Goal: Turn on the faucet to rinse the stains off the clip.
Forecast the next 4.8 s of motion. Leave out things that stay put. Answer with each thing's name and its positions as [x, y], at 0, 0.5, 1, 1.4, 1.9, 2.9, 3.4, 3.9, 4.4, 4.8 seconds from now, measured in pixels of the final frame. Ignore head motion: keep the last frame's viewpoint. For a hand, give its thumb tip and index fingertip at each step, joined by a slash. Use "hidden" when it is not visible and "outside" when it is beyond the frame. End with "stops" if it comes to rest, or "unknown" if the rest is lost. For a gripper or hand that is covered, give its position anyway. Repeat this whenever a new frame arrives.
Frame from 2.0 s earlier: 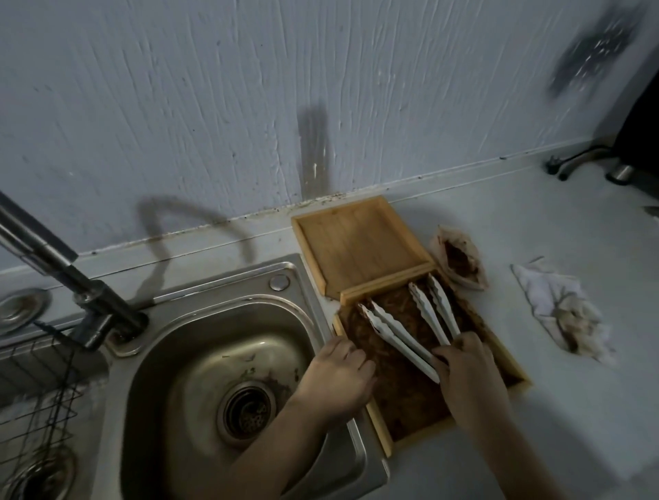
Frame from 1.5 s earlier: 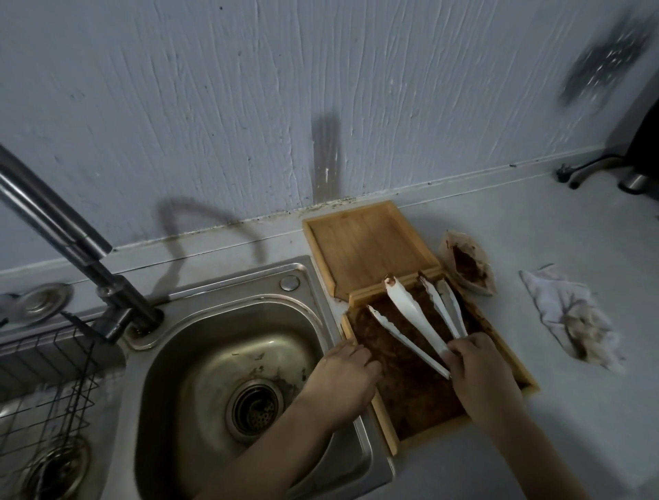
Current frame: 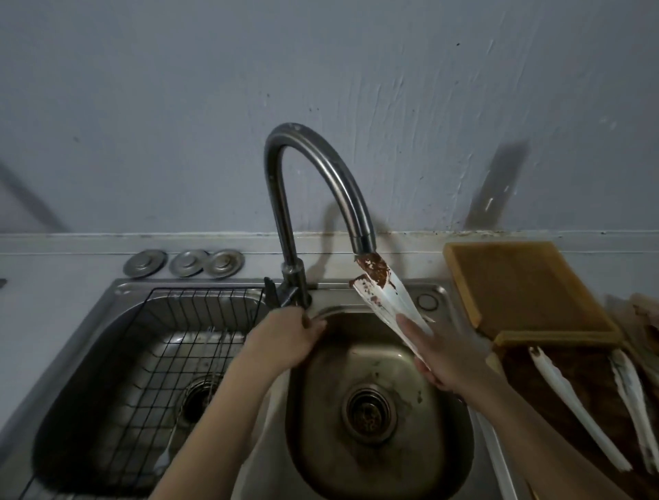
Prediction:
white kitchen tongs: [396, 304] [371, 316] [378, 325] [383, 326] [380, 329] [355, 351] [368, 362] [361, 348] [338, 326] [339, 335]
left hand: [325, 322]/[308, 327] [275, 270]/[276, 282] [270, 275]/[275, 286] [263, 281]/[272, 286] [258, 287]/[270, 286] [368, 354]/[371, 355] [358, 343]/[365, 355] [378, 354]/[377, 353] [345, 323]/[355, 325] [349, 333]/[361, 333]
right hand: [396, 311]/[399, 350] [386, 322]/[409, 353] [396, 331]/[414, 361] [398, 330]/[419, 362] [394, 334]/[415, 360] [374, 355]/[381, 386] [382, 360]/[388, 387] [376, 341]/[383, 375] [350, 320]/[356, 340] [341, 325]/[345, 331]

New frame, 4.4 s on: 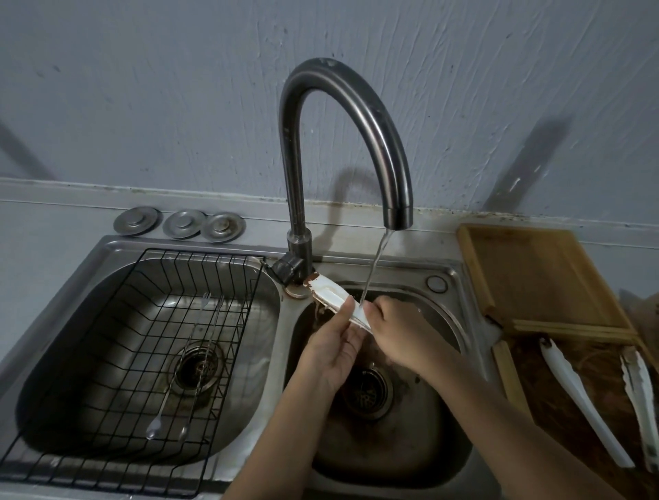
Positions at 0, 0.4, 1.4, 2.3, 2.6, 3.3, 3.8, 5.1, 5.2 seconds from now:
white kitchen tongs: [347, 304] [348, 314] [390, 335] [384, 345] [384, 343] [382, 335] [399, 332] [403, 343] [403, 345]
left hand: [355, 302]/[364, 304] [358, 312]/[370, 313] [360, 323]/[389, 334] [368, 319]/[368, 331] [363, 319]/[366, 328] [338, 316]/[361, 322] [376, 328]/[361, 301] [357, 335]/[368, 346] [350, 333]/[360, 349]
right hand: [362, 299]/[366, 321] [352, 304]/[356, 311] [406, 341]/[413, 368] [400, 353]/[417, 383] [403, 350]/[413, 377] [401, 348]/[411, 365] [413, 375]/[422, 329] [417, 386]/[429, 351] [419, 385]/[427, 350]

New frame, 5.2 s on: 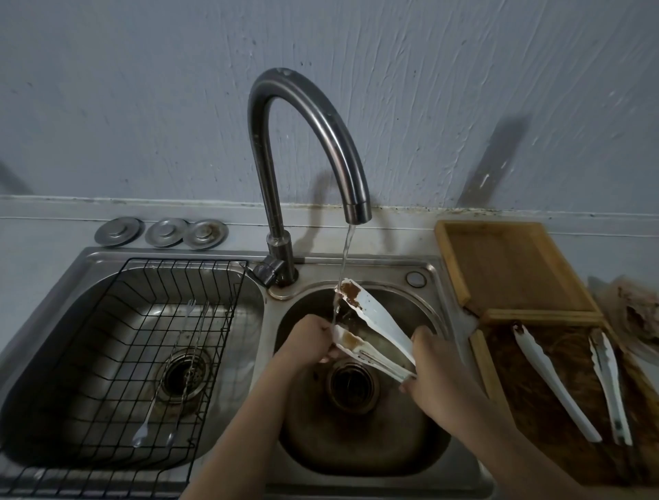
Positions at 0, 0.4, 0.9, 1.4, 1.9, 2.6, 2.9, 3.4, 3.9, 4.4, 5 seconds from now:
white kitchen tongs: [381, 338] [382, 335] [371, 309] [366, 311] [364, 312] [361, 312] [368, 319] [370, 354] [381, 349] [386, 347] [360, 333]
left hand: [331, 331]/[342, 345] [340, 326]/[337, 332] [341, 305]/[324, 291] [328, 303]/[332, 303] [331, 308]/[339, 310] [330, 306]/[334, 300] [346, 334]/[340, 317] [370, 337]/[371, 351] [345, 309]/[363, 333] [389, 343]/[388, 307] [324, 297]/[324, 325]
right hand: [396, 375]/[403, 341] [399, 368]/[406, 337] [378, 343]/[392, 319] [383, 349]/[390, 330] [373, 350]/[386, 324] [362, 349]/[377, 325] [372, 360]/[387, 331] [377, 364]/[384, 348] [408, 353]/[402, 340] [401, 348]/[397, 334] [364, 345]/[385, 335]

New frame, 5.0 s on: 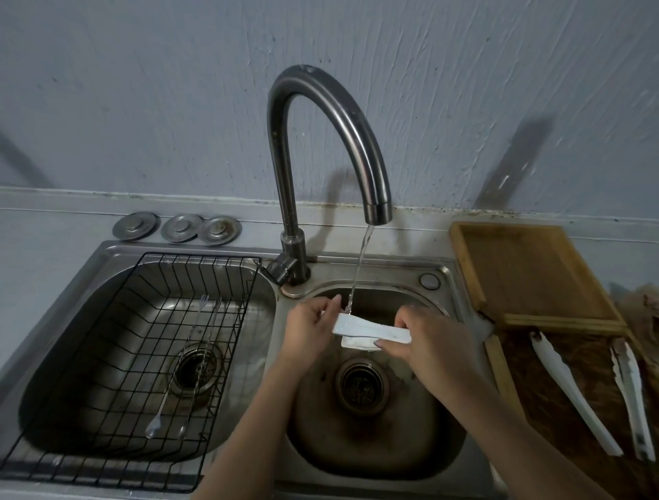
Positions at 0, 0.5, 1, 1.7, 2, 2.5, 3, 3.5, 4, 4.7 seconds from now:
white kitchen tongs: [373, 334] [336, 309] [367, 314] [402, 351] [388, 355] [380, 321] [391, 311] [370, 315] [353, 318] [334, 307]
left hand: [337, 297]/[336, 325] [294, 285]/[291, 319] [306, 297]/[320, 293] [341, 304]/[345, 287] [347, 299]/[345, 298] [333, 316]/[333, 311] [356, 317]/[348, 297] [331, 303]/[322, 281] [327, 285]/[317, 269] [312, 281]/[299, 268]
right hand: [377, 346]/[399, 337] [352, 279]/[370, 293] [380, 290]/[421, 307] [415, 309]/[444, 346] [400, 332]/[426, 366] [403, 341]/[403, 330] [421, 328]/[420, 322] [394, 331]/[395, 332] [363, 340]/[371, 325] [347, 313]/[349, 300]

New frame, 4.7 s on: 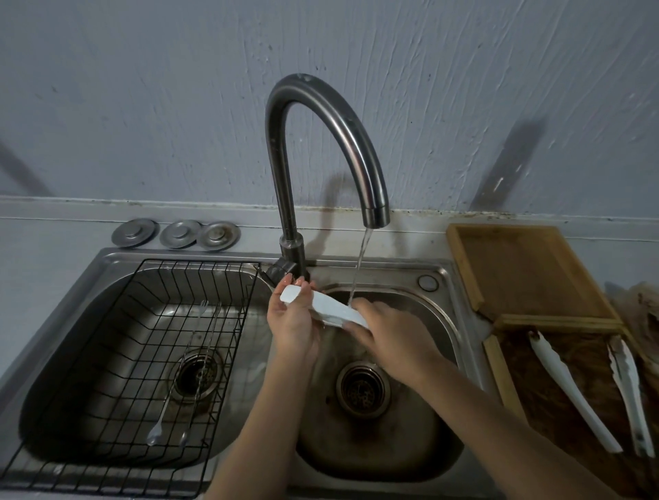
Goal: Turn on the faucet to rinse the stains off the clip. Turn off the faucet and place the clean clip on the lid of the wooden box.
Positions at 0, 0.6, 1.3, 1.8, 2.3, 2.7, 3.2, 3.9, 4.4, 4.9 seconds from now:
white kitchen tongs: [334, 310] [374, 321] [348, 303] [351, 313] [354, 316] [354, 318] [372, 301] [388, 343] [532, 263] [534, 275]
metal faucet lever: [264, 276] [264, 276] [264, 276] [264, 276] [264, 276] [265, 279] [263, 267] [267, 263] stops
left hand: [311, 285]/[299, 272] [339, 303]/[342, 301] [287, 294]/[303, 296] [326, 340]/[340, 343] [308, 299]/[318, 290] [288, 283]/[280, 292] [270, 269]/[264, 265] [289, 291]/[262, 260] [453, 290]/[460, 286] [471, 294]/[491, 273]
right hand: [347, 316]/[349, 303] [393, 306]/[382, 336] [386, 291]/[381, 293] [341, 277]/[348, 292] [383, 328]/[387, 311] [362, 323]/[365, 350] [389, 313]/[387, 334] [398, 336]/[409, 369] [536, 267]/[546, 267] [526, 283]/[556, 277]

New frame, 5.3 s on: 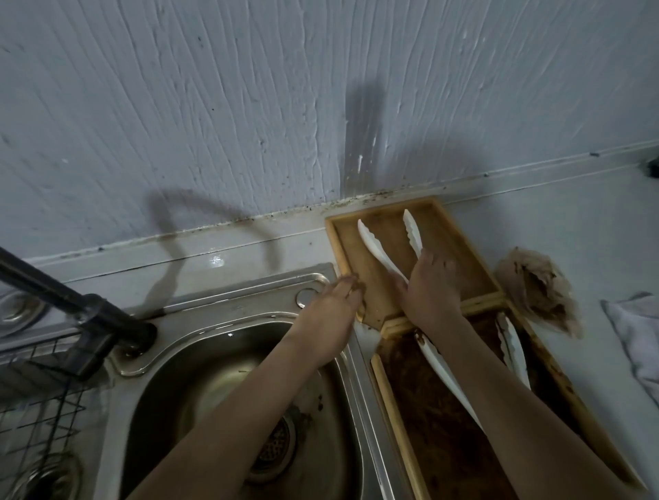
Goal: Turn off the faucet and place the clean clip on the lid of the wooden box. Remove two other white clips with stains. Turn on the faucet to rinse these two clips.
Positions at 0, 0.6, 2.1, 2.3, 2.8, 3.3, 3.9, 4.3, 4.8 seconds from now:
white kitchen tongs: [479, 379] [479, 379] [335, 323] [283, 354] [247, 370] [251, 379] [251, 387] [246, 396] [210, 435]
metal faucet lever: [51, 364] [51, 364] [51, 364] [51, 364] [39, 363] [29, 374] [17, 384] [13, 384] [25, 391]
left hand: [344, 311]/[366, 274] [358, 363]/[387, 328] [248, 420]/[275, 389] [175, 409]/[198, 379] [43, 353]/[27, 336] [24, 360]/[46, 355] [17, 377]/[39, 362] [19, 375]/[25, 354] [203, 420]/[201, 426]
right hand: [389, 267]/[422, 253] [470, 283]/[479, 265] [352, 377]/[350, 395] [300, 384]/[298, 416] [255, 381]/[262, 422] [260, 391]/[274, 431] [260, 402]/[277, 443] [255, 415]/[274, 454] [210, 425]/[223, 465]

